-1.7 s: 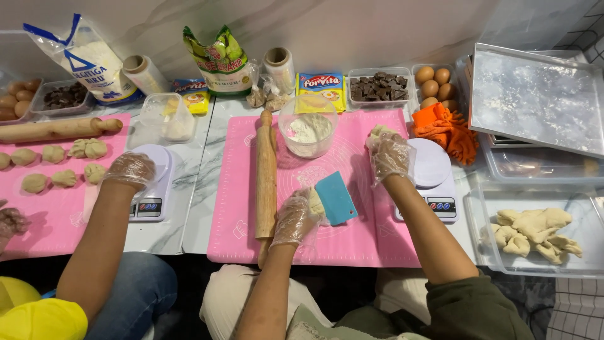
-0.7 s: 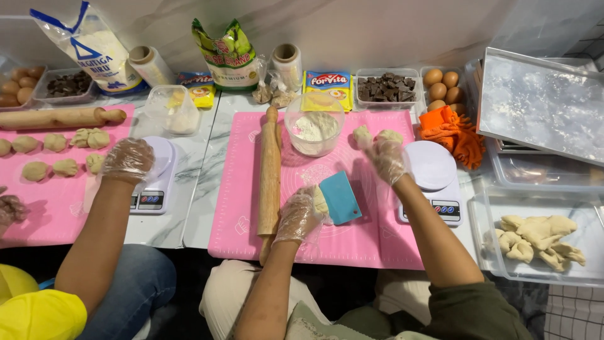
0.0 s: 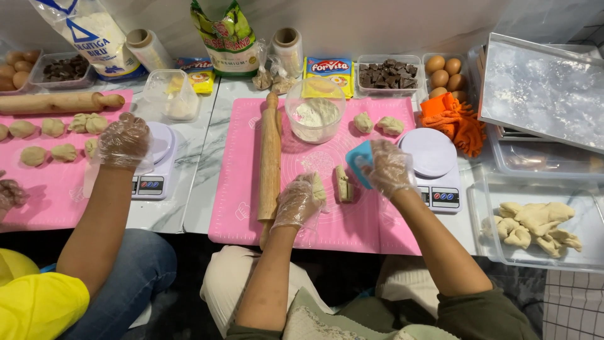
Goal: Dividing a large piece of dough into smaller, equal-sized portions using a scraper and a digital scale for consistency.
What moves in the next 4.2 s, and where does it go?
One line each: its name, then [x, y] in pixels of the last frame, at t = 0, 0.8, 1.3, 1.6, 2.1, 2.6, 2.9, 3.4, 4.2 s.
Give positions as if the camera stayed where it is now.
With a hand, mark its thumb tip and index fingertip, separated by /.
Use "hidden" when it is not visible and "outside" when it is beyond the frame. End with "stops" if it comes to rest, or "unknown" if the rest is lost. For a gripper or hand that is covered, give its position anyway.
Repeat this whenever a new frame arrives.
small dough portion: [344, 185] [332, 177] [424, 142] [414, 146] [399, 153] [384, 160] [398, 155] [424, 145] [423, 153]
right hand: [363, 167]/[372, 145] [327, 178]/[333, 178] [418, 139]/[428, 142] [406, 133]/[410, 124] [374, 142]/[379, 141] [338, 186]/[341, 188] [362, 178]/[365, 171] [408, 153]/[418, 147] [349, 182]/[366, 161]

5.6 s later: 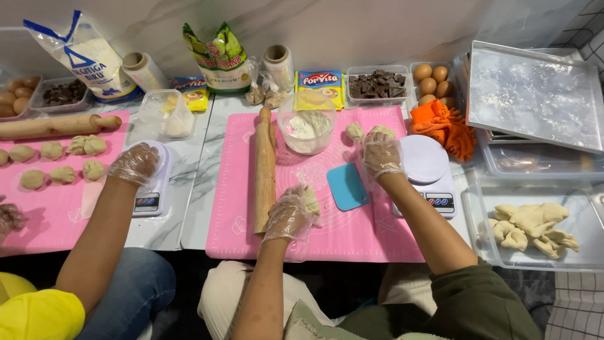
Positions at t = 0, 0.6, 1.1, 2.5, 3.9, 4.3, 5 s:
blue plastic dough scraper: [347, 186] [340, 183] [319, 191] [301, 186] [358, 191] stops
pale dough lump: [311, 201] [308, 201] [310, 202] hidden [318, 190] [318, 186] [321, 191]
small dough portion: hidden hidden hidden hidden hidden [345, 194] [393, 172]
left hand: [316, 215]/[302, 188] [314, 218]/[296, 188] [318, 220]/[301, 194] [310, 219]/[298, 192] [284, 182]/[317, 180] [293, 186]/[321, 183] [299, 178]/[301, 171]
right hand: [361, 150]/[371, 142] [330, 193]/[353, 167] [314, 195]/[320, 182] [308, 196]/[306, 181] [320, 203]/[320, 183] [344, 197]/[346, 177] [397, 164]/[408, 153]

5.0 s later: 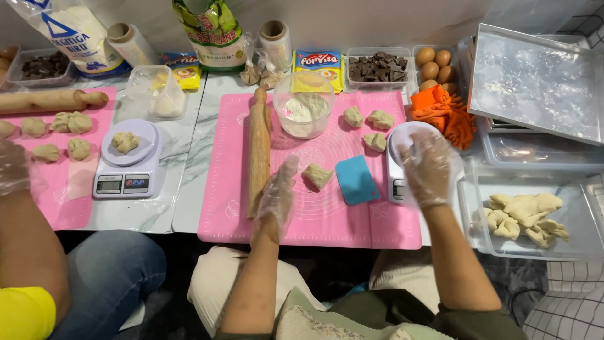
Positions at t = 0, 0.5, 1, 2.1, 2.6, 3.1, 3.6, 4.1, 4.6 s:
blue plastic dough scraper: [357, 180] [343, 178] [342, 186] [339, 180] [339, 172] [335, 174] [335, 169] [325, 165] [331, 169]
pale dough lump: [317, 176] [320, 178] [309, 183] hidden hidden [289, 179] stops
small dough portion: [392, 158] [426, 144] hidden [324, 185] stops
left hand: [296, 162]/[297, 155] [319, 191]/[316, 169] [307, 195]/[306, 175] [324, 200]/[317, 178] [321, 197]/[319, 181] [322, 195]/[319, 181] [324, 192]/[321, 182] [318, 195]/[320, 177] [330, 196]/[323, 181]
right hand: [396, 150]/[408, 139] [332, 197]/[342, 181] [396, 152]/[407, 141] [333, 187]/[346, 176] [340, 176]/[346, 166] [337, 179]/[342, 174] [335, 175]/[340, 169] [330, 180]/[337, 167] [328, 176]/[337, 163]

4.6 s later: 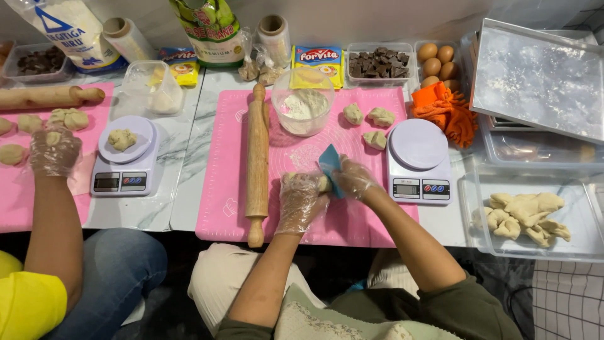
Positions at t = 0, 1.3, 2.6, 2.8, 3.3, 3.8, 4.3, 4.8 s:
blue plastic dough scraper: [331, 169] [341, 184] stops
pale dough lump: [290, 177] [290, 177] [300, 180] [299, 180] [297, 182] [298, 181] [325, 183] [380, 161]
small dough portion: [323, 183] [381, 163] [426, 150] [405, 146] [359, 138] [350, 140] stops
left hand: [330, 196]/[323, 181] [347, 197]/[335, 164] [307, 190]/[293, 170] [307, 192]/[291, 172] [307, 192]/[291, 172] [304, 193]/[288, 175] [322, 195]/[322, 176] [338, 194]/[326, 166]
right hand: [328, 176]/[338, 162] [370, 174]/[380, 159] [333, 197]/[347, 174] [390, 157]/[408, 146] [358, 139]/[365, 133] [324, 195]/[345, 168] [326, 192]/[325, 177] [368, 167]/[374, 154]

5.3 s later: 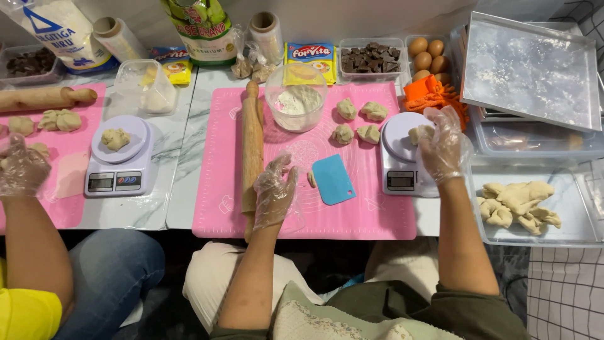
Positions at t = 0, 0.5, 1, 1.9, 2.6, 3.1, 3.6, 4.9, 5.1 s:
blue plastic dough scraper: [333, 179] [333, 179] [333, 179] [333, 179] [333, 179] [324, 173] [335, 157] [308, 155] [306, 156]
pale dough lump: [419, 135] [420, 136] [420, 136] [420, 136] [418, 134] [305, 173] [310, 174] [306, 176] [306, 179]
left hand: [296, 169]/[289, 156] [292, 167]/[288, 157] [291, 168]/[289, 160] [307, 177]/[307, 167] [295, 178]/[299, 172] [303, 186]/[292, 162] [312, 186]/[307, 169] [311, 186]/[308, 177] [307, 186]/[307, 178]
right hand: [414, 134]/[423, 120] [304, 193]/[304, 171] [308, 192]/[308, 186] [320, 182]/[315, 175] [407, 134]/[419, 132] [317, 187]/[330, 153] [337, 162]/[344, 156] [311, 171]/[316, 155] [304, 174]/[312, 155]

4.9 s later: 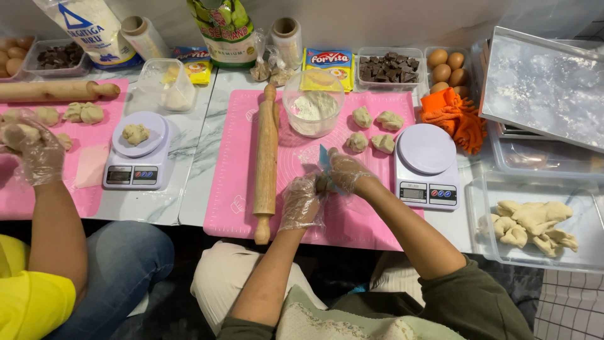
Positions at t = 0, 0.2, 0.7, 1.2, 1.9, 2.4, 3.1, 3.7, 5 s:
blue plastic dough scraper: [325, 161] [322, 163] [321, 165] [363, 167] [366, 172] stops
pale dough lump: [320, 182] [319, 185] [319, 185] [314, 168] [296, 162] [307, 165] [413, 146] [437, 150] [437, 150]
dough strip: hidden hidden hidden [343, 178] [312, 185] [317, 193] [327, 207] [333, 194] [344, 187]
left hand: [324, 192]/[322, 183] [320, 192]/[320, 184] [323, 193]/[322, 182] [316, 176]/[311, 173] [301, 170]/[292, 163] [311, 176]/[304, 160] [324, 188]/[320, 170] [328, 204]/[325, 196] [343, 202]/[340, 191]
right hand: [325, 177]/[330, 161] [318, 179]/[327, 161] [325, 181]/[329, 162] [366, 168]/[375, 159] [311, 198]/[313, 193] [323, 202]/[326, 174] [409, 151]/[417, 146] [346, 200]/[346, 188] [341, 189]/[344, 185]

